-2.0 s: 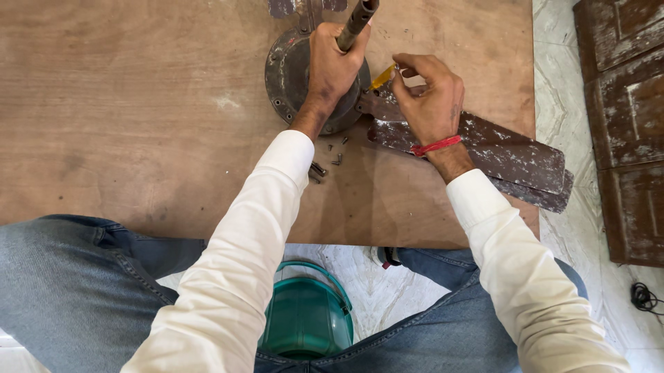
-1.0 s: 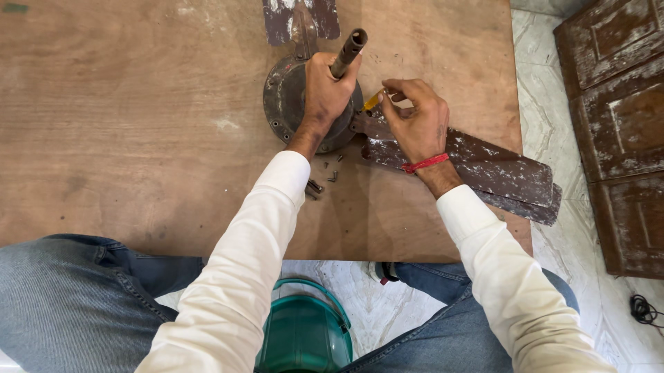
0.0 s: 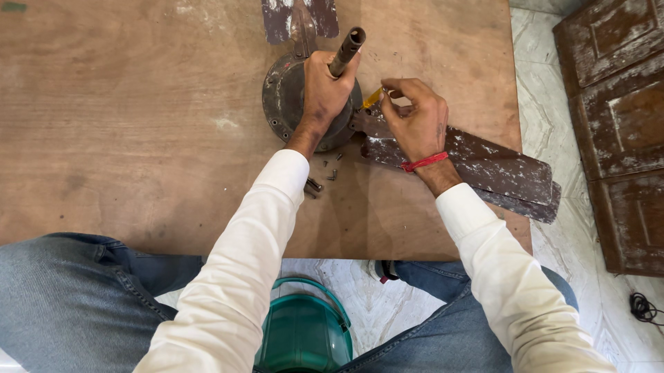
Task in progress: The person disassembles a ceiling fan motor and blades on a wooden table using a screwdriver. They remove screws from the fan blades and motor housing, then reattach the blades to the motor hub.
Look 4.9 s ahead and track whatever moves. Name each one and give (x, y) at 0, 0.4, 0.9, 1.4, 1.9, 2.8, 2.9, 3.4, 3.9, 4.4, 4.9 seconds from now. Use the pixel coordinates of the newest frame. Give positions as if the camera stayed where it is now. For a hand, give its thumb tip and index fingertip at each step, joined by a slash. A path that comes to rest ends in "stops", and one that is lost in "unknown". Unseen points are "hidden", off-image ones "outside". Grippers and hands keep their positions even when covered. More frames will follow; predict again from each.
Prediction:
left hand: (357, 51)/(342, 80) (357, 51)/(341, 79) (356, 51)/(342, 81) (356, 48)/(341, 80) (358, 46)/(340, 81) (340, 83)/(321, 60) (347, 99)/(316, 56) (344, 114)/(304, 56) stops
right hand: (383, 94)/(383, 78) (383, 93)/(382, 78) (382, 93)/(381, 80) (382, 93)/(382, 79) (380, 93)/(379, 80) (379, 84)/(376, 70) (375, 84)/(371, 70) (370, 88)/(371, 73) (374, 86)/(377, 71) stops

